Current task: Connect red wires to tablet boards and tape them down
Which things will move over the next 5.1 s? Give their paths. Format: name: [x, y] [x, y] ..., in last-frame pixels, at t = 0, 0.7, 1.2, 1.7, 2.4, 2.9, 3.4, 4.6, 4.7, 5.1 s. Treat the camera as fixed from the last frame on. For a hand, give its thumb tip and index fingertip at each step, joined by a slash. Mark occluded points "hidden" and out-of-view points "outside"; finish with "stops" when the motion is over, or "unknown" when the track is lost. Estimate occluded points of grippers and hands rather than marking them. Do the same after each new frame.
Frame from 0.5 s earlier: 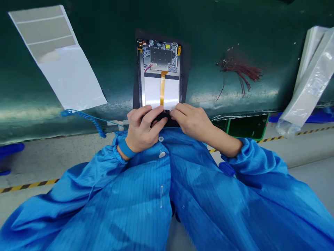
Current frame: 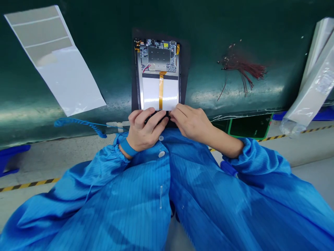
white backing sheet with grey tape strips: [55, 61] [55, 61] [54, 66] [83, 105] [98, 117] [93, 87] [57, 42] stops
grey tape strip: hidden hidden hidden hidden [48, 103] [48, 110] [156, 117] stops
left hand: [160, 124]/[169, 120] [168, 124]/[173, 123] [33, 134]/[18, 119] [17, 99]/[10, 78] [24, 107]/[44, 120] outside/[14, 62] unknown
right hand: [173, 117]/[173, 117] [175, 113]/[174, 114] [98, 105]/[93, 104] [91, 136]/[87, 134] [49, 104]/[65, 102] [55, 107]/[67, 108] [163, 115]/[166, 118] stops

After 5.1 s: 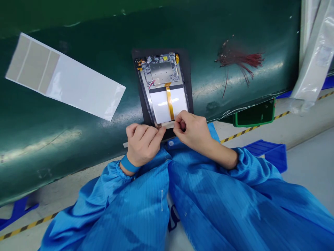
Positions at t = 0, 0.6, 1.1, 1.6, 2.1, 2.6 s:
left hand: [159, 132]/[168, 130] [159, 132]/[167, 129] [161, 137]/[169, 130] [162, 128]/[166, 127] [161, 129]/[166, 127] [173, 140]/[172, 123]
right hand: [178, 124]/[179, 126] [177, 122]/[177, 124] [176, 123]/[176, 124] [177, 122]/[176, 123] [177, 122]/[176, 123] [179, 123]/[177, 118]

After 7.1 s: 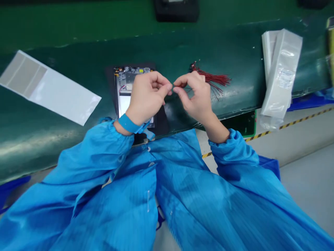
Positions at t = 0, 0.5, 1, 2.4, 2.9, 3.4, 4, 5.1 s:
white backing sheet with grey tape strips: [51, 89] [51, 89] [51, 89] [9, 115] outside [71, 134] [67, 138] [64, 139]
thin red wire: [173, 88] [179, 97] stops
left hand: [173, 86]/[170, 88] [124, 140]/[127, 133] [137, 141]/[143, 133] outside unknown
right hand: [174, 87]/[171, 88] [150, 129]/[150, 132] [149, 131]/[151, 133] [15, 112]/[19, 97] [22, 135]/[3, 108] [70, 119]/[72, 121] [89, 122]/[77, 115] [85, 118]/[76, 115]

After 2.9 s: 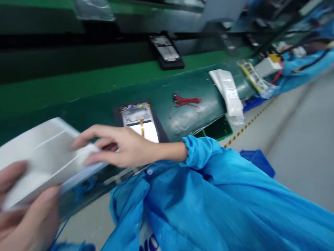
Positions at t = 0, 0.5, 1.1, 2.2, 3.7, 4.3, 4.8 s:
white backing sheet with grey tape strips: [44, 160] [112, 157] [103, 166] [102, 166] [106, 166] [106, 167] [109, 169]
grey tape strip: hidden hidden [98, 154] [97, 154] [101, 153] [102, 156] [104, 158]
right hand: [88, 161]/[75, 145] [114, 145]/[111, 148] [119, 147]/[110, 145] [119, 145]/[110, 144] [123, 145]/[111, 147] [109, 153]/[112, 151] [126, 157]/[114, 158]

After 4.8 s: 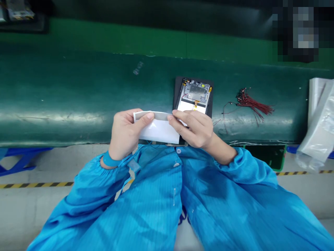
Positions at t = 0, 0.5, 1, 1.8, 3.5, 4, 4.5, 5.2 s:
white backing sheet with grey tape strips: [158, 128] [157, 126] [157, 126] [157, 129] [121, 96] stops
grey tape strip: [158, 116] [159, 116] [157, 115] [153, 119] [178, 132] [186, 131] [184, 127] [184, 126]
right hand: [173, 126]/[166, 121] [178, 124]/[170, 121] [176, 120]/[169, 118] [162, 117]/[161, 120] [182, 132]/[178, 116] [187, 131]/[188, 134] stops

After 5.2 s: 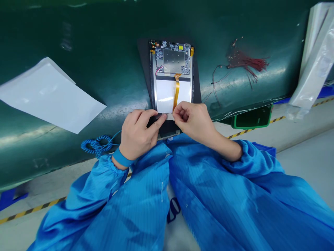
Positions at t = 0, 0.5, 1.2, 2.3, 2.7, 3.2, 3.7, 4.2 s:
open tablet on black foam pad: [172, 79] [172, 79] [172, 79] [177, 81] [171, 77] outside outside outside
grey tape strip: [168, 116] [168, 116] [172, 115] [174, 117] [169, 111] [220, 30] outside outside
plastic bag of white sheets: [316, 68] [316, 68] [316, 68] [316, 68] [316, 68] [321, 62] [312, 67] [323, 88]
left hand: [156, 125]/[167, 116] [157, 126]/[167, 117] [165, 127]/[176, 116] [160, 130]/[165, 116] [163, 95]/[151, 93] unknown
right hand: [176, 116]/[176, 120] [175, 116]/[174, 118] [189, 114]/[184, 112] [181, 130]/[172, 120] [189, 119]/[192, 96] [326, 63]/[321, 70] [309, 77]/[302, 82] [325, 84]/[313, 84]

